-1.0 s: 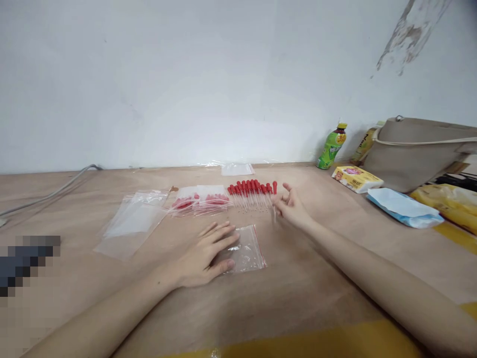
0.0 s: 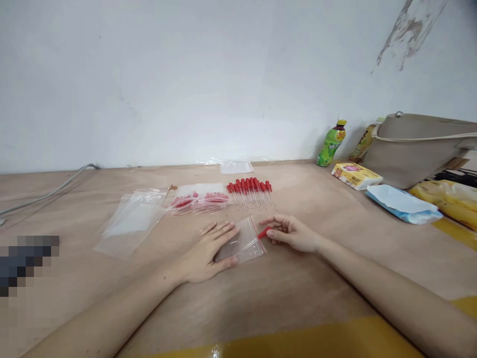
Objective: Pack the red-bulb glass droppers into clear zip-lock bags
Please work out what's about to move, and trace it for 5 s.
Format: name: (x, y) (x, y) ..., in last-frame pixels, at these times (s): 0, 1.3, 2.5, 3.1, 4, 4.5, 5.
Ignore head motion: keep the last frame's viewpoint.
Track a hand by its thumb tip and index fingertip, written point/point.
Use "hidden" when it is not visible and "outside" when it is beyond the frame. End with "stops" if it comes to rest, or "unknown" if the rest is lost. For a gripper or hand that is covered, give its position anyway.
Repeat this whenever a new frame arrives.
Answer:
red-bulb glass dropper: (253, 241) (247, 247) stops
red-bulb glass dropper: hidden (271, 194) (271, 194) (281, 195) (250, 238) (249, 239) (243, 243)
right hand: (267, 233)/(261, 228) (260, 242)/(268, 239) (267, 182)/(269, 182) (288, 179)/(288, 181) (268, 237)/(263, 231) (265, 234)/(267, 235) (274, 202)/(275, 200)

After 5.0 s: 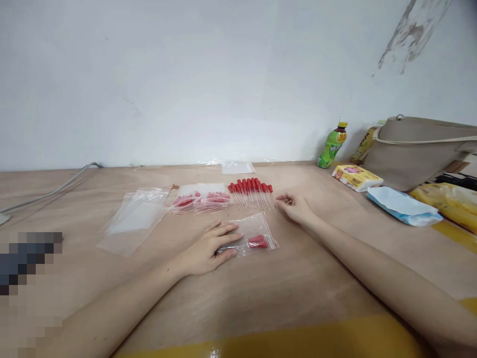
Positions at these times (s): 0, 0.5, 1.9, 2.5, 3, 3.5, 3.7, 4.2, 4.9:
red-bulb glass dropper: (273, 196) (279, 196) (246, 236) stops
red-bulb glass dropper: hidden hidden (268, 195) (268, 196) (281, 204) (265, 222) (261, 226) (247, 232) (242, 233)
right hand: (275, 203)/(276, 201) (279, 192)/(279, 183) (265, 230)/(267, 234) (264, 195)/(268, 188) (279, 201)/(290, 182) (275, 214)/(275, 210) (270, 225)/(268, 219) (262, 227)/(260, 225) (273, 198)/(272, 196)

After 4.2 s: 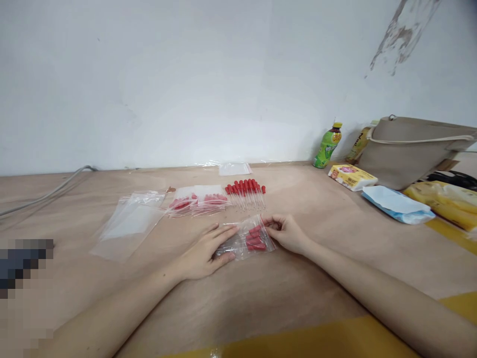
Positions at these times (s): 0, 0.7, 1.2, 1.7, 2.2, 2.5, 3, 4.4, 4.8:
clear zip-lock bag: (243, 238) (244, 238) (246, 239) (245, 238) (244, 239) (244, 238) (244, 238) (249, 248) (259, 240)
red-bulb glass dropper: (264, 197) (264, 197) (270, 197) (268, 205) (264, 217) (254, 223) (243, 229) hidden hidden
right hand: (260, 228)/(258, 226) (270, 199)/(270, 196) (268, 191)/(272, 186) unknown

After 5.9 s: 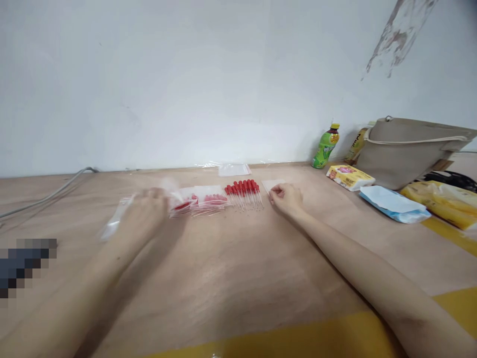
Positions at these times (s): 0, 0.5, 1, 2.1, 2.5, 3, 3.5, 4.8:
clear zip-lock bag: (148, 203) (226, 247) (237, 239) (238, 240) (239, 239) (238, 238) (244, 239) (247, 239)
red-bulb glass dropper: hidden (258, 195) (261, 196) (273, 216) (263, 223) (252, 237) (248, 244) (243, 250)
left hand: (166, 204)/(168, 202) (224, 256)/(236, 234) (232, 251)/(238, 232) (231, 253)/(236, 231) (233, 253)/(236, 229) (234, 253)/(237, 229) (232, 257)/(239, 238) (231, 253)/(229, 250)
right hand: (273, 192)/(272, 193) (259, 194)/(262, 199) (263, 187)/(265, 196) (270, 211)/(279, 200) (269, 217)/(272, 216) (263, 241)/(264, 233) (264, 242)/(259, 239) (264, 192)/(267, 195)

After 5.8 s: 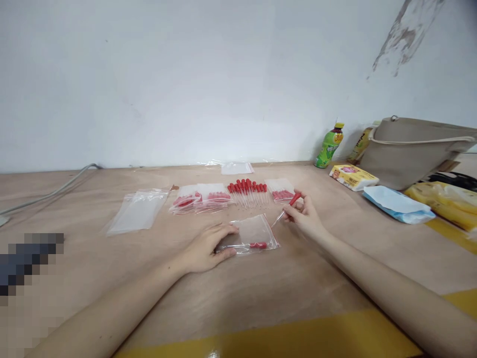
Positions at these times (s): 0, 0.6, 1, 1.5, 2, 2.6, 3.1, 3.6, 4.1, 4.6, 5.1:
red-bulb glass dropper: (285, 210) (266, 224) (252, 237) (249, 239) (245, 240) stops
red-bulb glass dropper: hidden hidden hidden hidden (266, 195) (266, 196) (271, 186) (282, 211) (260, 232) (246, 238) (244, 238)
right hand: (283, 206)/(292, 193) (277, 221)/(278, 220) (268, 239)/(261, 239) (268, 238)/(265, 239) (269, 237)/(264, 241) (265, 193)/(268, 194) (271, 181)/(271, 188) (278, 208)/(290, 198) (274, 230)/(276, 226) (262, 233)/(262, 234) (263, 195)/(263, 194)

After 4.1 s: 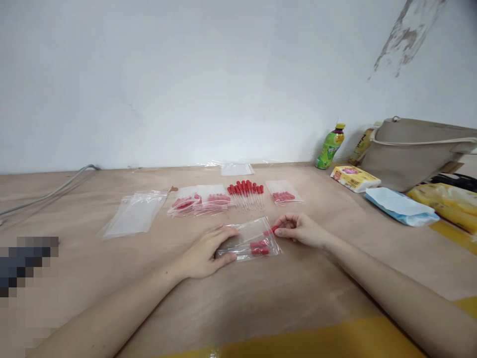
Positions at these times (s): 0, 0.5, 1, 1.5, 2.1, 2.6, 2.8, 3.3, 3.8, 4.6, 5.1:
red-bulb glass dropper: (261, 235) (246, 241) stops
red-bulb glass dropper: hidden (263, 197) (264, 197) (270, 203) (281, 212) (260, 230) (252, 233) (243, 236) stops
red-bulb glass dropper: hidden hidden hidden hidden hidden (260, 196) (260, 196) (260, 196) (261, 197) (278, 210) (259, 225)
right hand: (275, 233)/(276, 229) (263, 235)/(262, 237) (263, 196)/(263, 196) unknown

